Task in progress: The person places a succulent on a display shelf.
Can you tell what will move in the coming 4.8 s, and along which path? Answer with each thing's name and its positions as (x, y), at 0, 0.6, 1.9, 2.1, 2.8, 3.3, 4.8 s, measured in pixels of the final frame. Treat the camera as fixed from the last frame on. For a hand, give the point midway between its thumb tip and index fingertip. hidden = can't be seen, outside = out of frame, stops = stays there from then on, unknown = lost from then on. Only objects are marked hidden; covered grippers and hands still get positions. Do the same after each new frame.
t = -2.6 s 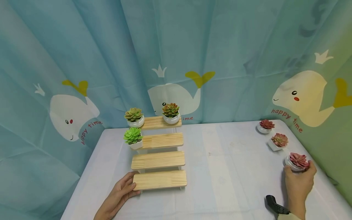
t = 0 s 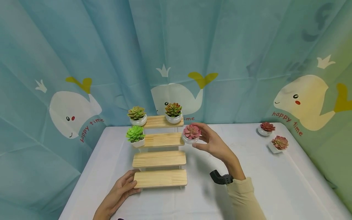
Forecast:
pink succulent in round white pot: (191, 134) (179, 133) (175, 134) stops
right hand: (192, 135) (179, 135) (180, 136) (185, 136) (211, 137) (227, 137) (286, 140)

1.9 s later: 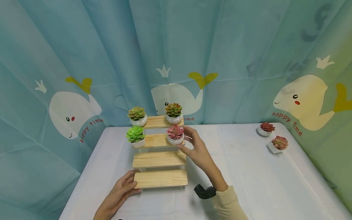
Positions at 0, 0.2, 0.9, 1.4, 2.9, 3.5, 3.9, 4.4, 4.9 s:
pink-green succulent in square white pot: (278, 144) (278, 144) (278, 144) (278, 144) (278, 144) (279, 144) (278, 145) (273, 146) (271, 147)
right hand: (180, 136) (185, 136) (211, 137) (228, 137) (286, 140) (286, 148) (282, 150) (278, 151) (275, 149)

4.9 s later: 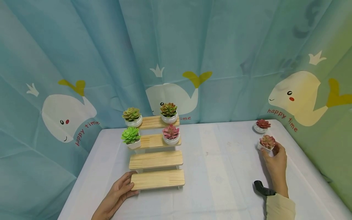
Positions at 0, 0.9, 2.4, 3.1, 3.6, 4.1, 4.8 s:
pink-green succulent in square white pot: (267, 144) (238, 146) (173, 158) (145, 157) (137, 155) stops
right hand: (271, 146) (239, 148) (173, 159) (147, 157) (138, 156) stops

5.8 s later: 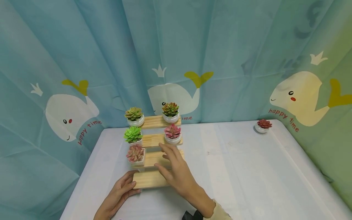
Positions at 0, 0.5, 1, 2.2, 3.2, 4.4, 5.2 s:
dark red succulent in round white pot: (263, 126) (263, 126) (263, 126) (263, 126) (263, 126) (259, 126) (231, 133)
right hand: (156, 155) (165, 158) (183, 150) (250, 120) (267, 123) (260, 124) (230, 132)

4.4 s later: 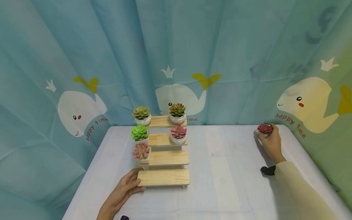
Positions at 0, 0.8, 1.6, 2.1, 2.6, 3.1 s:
dark red succulent in round white pot: (265, 130) (236, 136) (214, 146) (196, 149) (187, 152) (183, 154)
right hand: (266, 128) (235, 135) (213, 146) (194, 149) (186, 153) (180, 154)

